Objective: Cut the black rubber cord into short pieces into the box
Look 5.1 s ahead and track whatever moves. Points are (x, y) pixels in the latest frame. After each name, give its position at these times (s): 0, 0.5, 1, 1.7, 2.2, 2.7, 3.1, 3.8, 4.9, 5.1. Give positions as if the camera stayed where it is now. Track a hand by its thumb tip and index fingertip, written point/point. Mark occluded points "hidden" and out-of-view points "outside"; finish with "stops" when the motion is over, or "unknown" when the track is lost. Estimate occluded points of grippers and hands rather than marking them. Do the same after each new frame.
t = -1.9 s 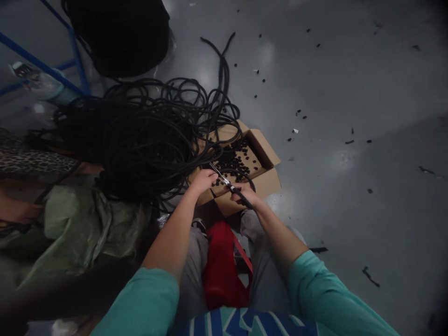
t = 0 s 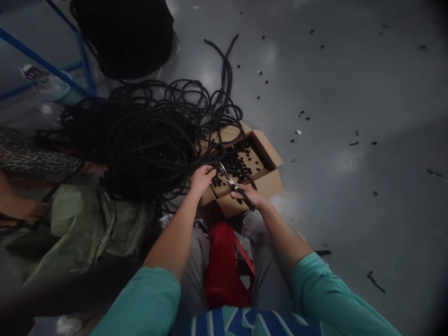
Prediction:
left hand: (216, 171)/(216, 169) (219, 176)/(218, 173) (218, 176)/(217, 174) (220, 176)/(220, 179) (221, 179)/(221, 178) (219, 173)/(219, 180) (220, 173)/(219, 180) (221, 175)/(219, 172) (224, 177)/(223, 177) (223, 176)/(223, 177)

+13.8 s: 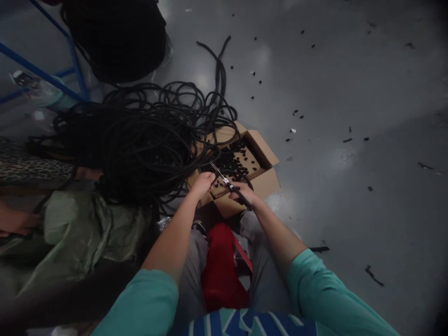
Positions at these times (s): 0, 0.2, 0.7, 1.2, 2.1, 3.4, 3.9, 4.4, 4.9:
left hand: (216, 175)/(217, 181) (214, 174)/(215, 180) (217, 175)/(216, 170) (219, 176)/(217, 178) (218, 181)/(217, 184) (216, 176)/(215, 183) (217, 175)/(218, 181) (219, 173)/(219, 179) (218, 177)/(218, 172)

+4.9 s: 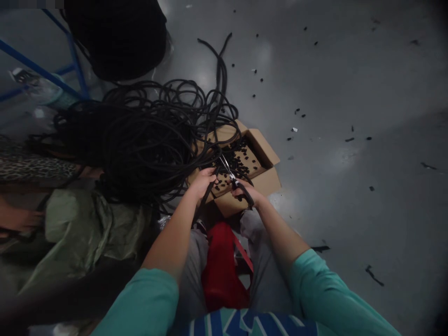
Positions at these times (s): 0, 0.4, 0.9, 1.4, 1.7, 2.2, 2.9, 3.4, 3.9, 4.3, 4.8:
black-handled scissors: (234, 180) (231, 185) stops
left hand: (219, 176)/(219, 171) (219, 173)/(216, 173) (221, 179)/(219, 176) (219, 177)/(217, 175) (217, 176)/(217, 174) (219, 176)/(217, 183) (222, 178)/(218, 175) stops

